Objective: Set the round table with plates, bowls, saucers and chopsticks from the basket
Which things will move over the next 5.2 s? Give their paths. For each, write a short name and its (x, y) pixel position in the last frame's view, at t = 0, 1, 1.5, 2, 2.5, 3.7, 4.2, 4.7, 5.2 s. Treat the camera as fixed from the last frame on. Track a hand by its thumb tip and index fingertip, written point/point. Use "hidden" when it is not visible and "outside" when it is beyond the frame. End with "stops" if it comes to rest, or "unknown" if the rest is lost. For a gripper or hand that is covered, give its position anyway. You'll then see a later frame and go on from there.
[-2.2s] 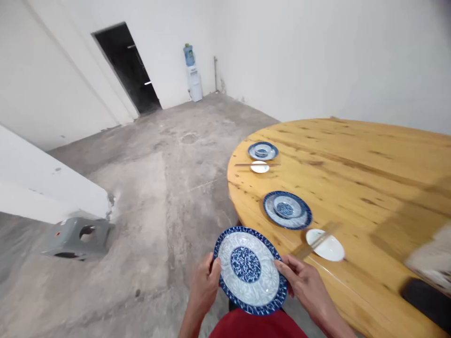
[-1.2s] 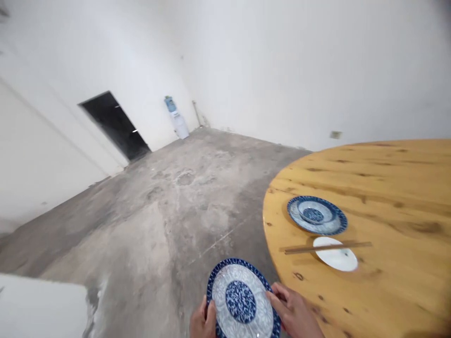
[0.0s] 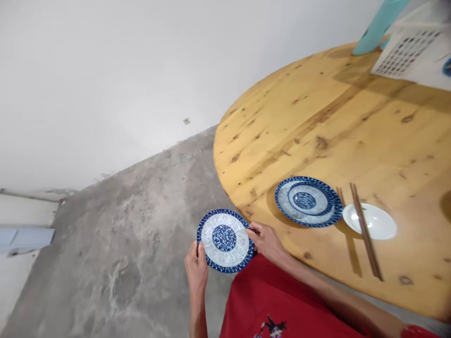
blue and white patterned plate: (225, 240) (234, 134) (243, 126) (245, 125) (243, 124) (248, 126) stops
left hand: (202, 243)/(204, 255) (232, 130)/(226, 131) (241, 121)/(236, 122) (244, 121)/(239, 122) (244, 120)/(238, 121) (249, 120)/(244, 121) stops
right hand: (246, 230)/(251, 237) (242, 154)/(240, 155) (247, 146)/(244, 145) (249, 145)/(246, 146) (247, 144)/(243, 143) (250, 146)/(246, 145) (251, 143)/(249, 147) unknown

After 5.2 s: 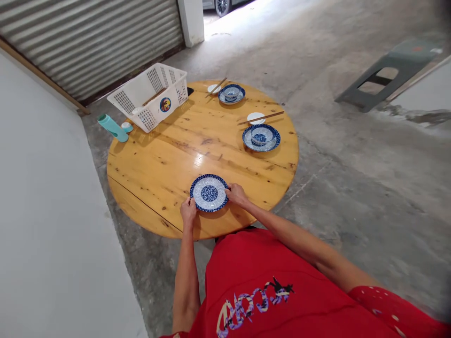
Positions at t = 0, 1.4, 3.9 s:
left hand: (194, 198)/(195, 204) (186, 222)/(190, 219) (357, 71)/(357, 74)
right hand: (227, 190)/(225, 194) (275, 219)/(276, 222) (367, 70)/(358, 79)

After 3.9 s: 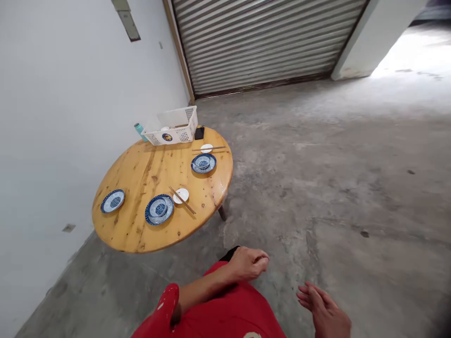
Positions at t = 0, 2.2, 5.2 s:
blue and white patterned bowl: hidden (175, 107) (227, 124)
left hand: (265, 262)/(272, 268) (201, 121)/(202, 124) (229, 132)/(228, 139)
right hand: (308, 287)/(306, 286) (231, 95)/(232, 98) (224, 125)/(221, 128)

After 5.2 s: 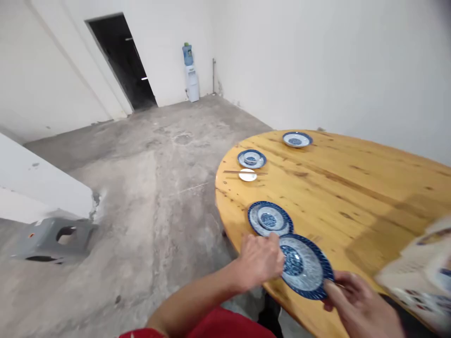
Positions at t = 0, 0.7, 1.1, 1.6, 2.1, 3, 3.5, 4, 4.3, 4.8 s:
blue and white patterned bowl: (301, 265) (196, 196) (188, 165) (200, 140) (225, 127) (269, 120) (302, 120) (305, 131) stops
left hand: (278, 249)/(273, 244) (184, 195)/(187, 199) unknown
right hand: (317, 277)/(326, 279) (206, 200)/(206, 202) (197, 171)/(196, 172) (208, 146)/(207, 147) (228, 134)/(227, 136) (267, 127)/(265, 130) (296, 128)/(296, 129) (298, 138)/(298, 140) stops

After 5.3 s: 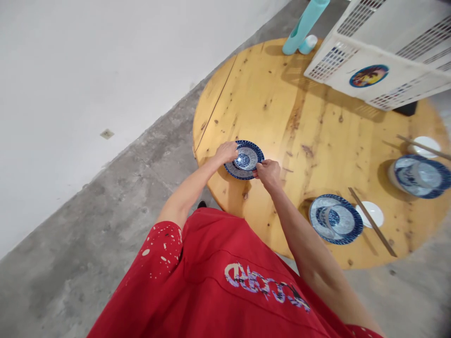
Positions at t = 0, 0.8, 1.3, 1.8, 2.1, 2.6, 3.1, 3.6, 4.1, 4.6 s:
left hand: (235, 151)/(235, 152) (238, 147)/(233, 149) (260, 155)/(262, 158) (324, 266)/(320, 269) (394, 333)/(385, 331) outside outside outside outside outside
right hand: (257, 167)/(253, 167) (257, 163)/(255, 168) (276, 208)/(270, 215) (335, 282)/(318, 277) outside/(371, 329) outside outside outside outside unknown

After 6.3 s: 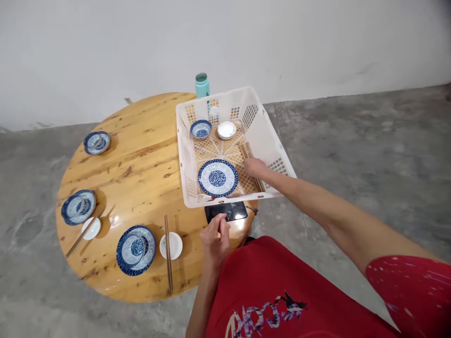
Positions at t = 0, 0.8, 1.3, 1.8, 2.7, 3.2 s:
pair of wooden chopsticks: (249, 165) (248, 166) (247, 151) (231, 142) (260, 154) (271, 148)
left hand: (222, 222)/(227, 217) (219, 219)/(222, 215) (216, 220)/(220, 216) (204, 213)/(208, 207) (222, 134)/(221, 141) unknown
right hand: (246, 171)/(246, 168) (243, 172)/(247, 165) (242, 158)/(247, 157) (227, 150)/(226, 152) (254, 162)/(255, 168) (261, 156)/(261, 162)

